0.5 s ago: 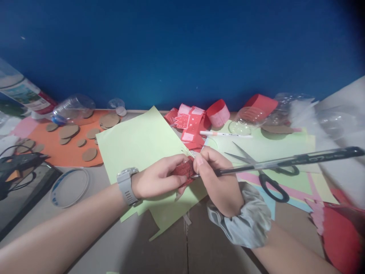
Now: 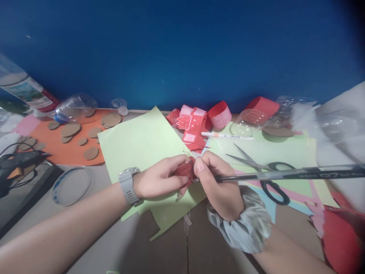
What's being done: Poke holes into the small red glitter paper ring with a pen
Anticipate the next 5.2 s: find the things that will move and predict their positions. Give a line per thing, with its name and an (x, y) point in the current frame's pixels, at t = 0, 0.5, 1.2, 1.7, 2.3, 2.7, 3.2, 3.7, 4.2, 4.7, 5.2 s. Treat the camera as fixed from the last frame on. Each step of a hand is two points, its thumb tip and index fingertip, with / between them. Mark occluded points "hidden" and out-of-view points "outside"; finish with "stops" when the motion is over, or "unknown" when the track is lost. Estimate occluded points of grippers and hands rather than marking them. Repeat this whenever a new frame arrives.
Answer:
black pen: (279, 175) (272, 176) (268, 177) (268, 177) (267, 176) (268, 175) (269, 175) (269, 172) (269, 174) (269, 177) (262, 184)

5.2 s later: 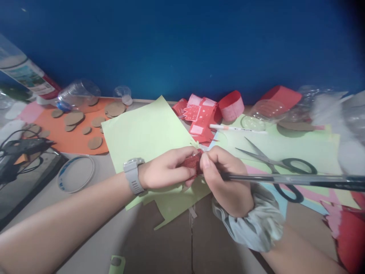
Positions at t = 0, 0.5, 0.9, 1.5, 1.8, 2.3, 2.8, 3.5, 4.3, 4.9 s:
small red paper ring: (193, 162) (193, 162) (193, 162) (193, 162) (193, 162) (196, 161) (193, 151) stops
black pen: (284, 179) (280, 176) (282, 175) (284, 175) (285, 174) (301, 178) (304, 200) (306, 169) (303, 154) (303, 156)
left hand: (196, 173)/(198, 172) (196, 173)/(198, 172) (197, 172)/(198, 171) (197, 172)/(198, 171) (197, 174)/(198, 172) (199, 169)/(198, 168) (200, 153)/(197, 156) (200, 144)/(193, 156) (202, 148)/(195, 161) (201, 148)/(193, 161)
right hand: (202, 157)/(210, 174) (201, 155)/(209, 173) (202, 156)/(211, 174) (203, 156)/(213, 175) (202, 155)/(210, 173) (220, 150)/(221, 171) (215, 143)/(223, 152) (227, 136)/(224, 153) (223, 136)/(223, 153) (220, 136)/(220, 153)

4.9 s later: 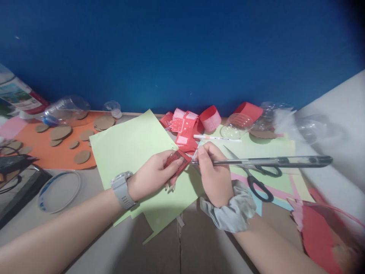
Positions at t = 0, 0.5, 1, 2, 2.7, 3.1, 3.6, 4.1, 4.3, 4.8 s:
black pen: (259, 162) (259, 162) (260, 162) (260, 164) (260, 167) (257, 167) (254, 173) (251, 178) (250, 181) (248, 188)
right hand: (199, 147)/(200, 162) (200, 147)/(200, 162) (200, 147)/(200, 162) (197, 149)/(197, 165) (194, 150)/(196, 167) (195, 152)/(195, 169) (192, 155)/(194, 170) (190, 158)/(193, 172) (188, 160)/(191, 173) (185, 163)/(190, 175)

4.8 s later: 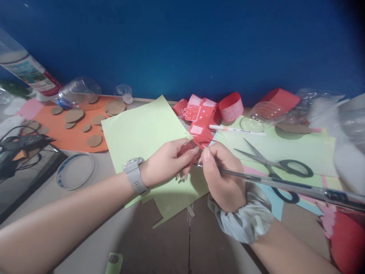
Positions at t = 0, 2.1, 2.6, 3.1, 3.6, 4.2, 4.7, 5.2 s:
small red paper ring: (192, 151) (197, 148) (196, 150) (197, 147) (196, 152) (199, 153) stops
black pen: (282, 185) hidden hidden (352, 204) (311, 204) (302, 190) (301, 189) (297, 188)
left hand: (200, 149)/(193, 161) (203, 160)/(205, 152) (204, 162)/(205, 154) (208, 155)/(209, 152) (206, 153)/(204, 162) stops

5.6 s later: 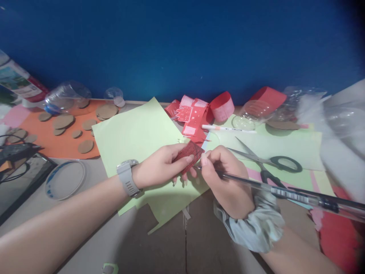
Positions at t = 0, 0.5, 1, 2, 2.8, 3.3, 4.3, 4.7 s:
right hand: (203, 158)/(211, 170) (201, 159)/(209, 172) (198, 160)/(207, 173) (218, 154)/(217, 169) (211, 155)/(215, 168) (209, 156)/(214, 168) (204, 160)/(211, 172) (203, 160)/(210, 173)

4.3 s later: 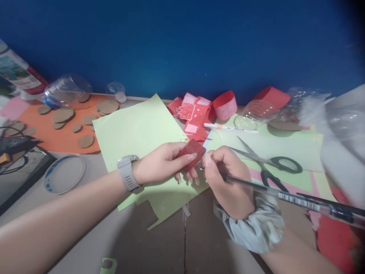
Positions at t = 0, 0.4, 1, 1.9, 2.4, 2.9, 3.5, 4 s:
black pen: (282, 196) (280, 194) (274, 195) (277, 193) (276, 192) (276, 193) (271, 200) (273, 188)
right hand: (205, 158)/(212, 170) (204, 158)/(211, 171) (201, 160)/(210, 173) (214, 157)/(214, 169) (206, 160)/(211, 171) (204, 160)/(211, 172) (199, 163)/(210, 175) (217, 155)/(217, 169)

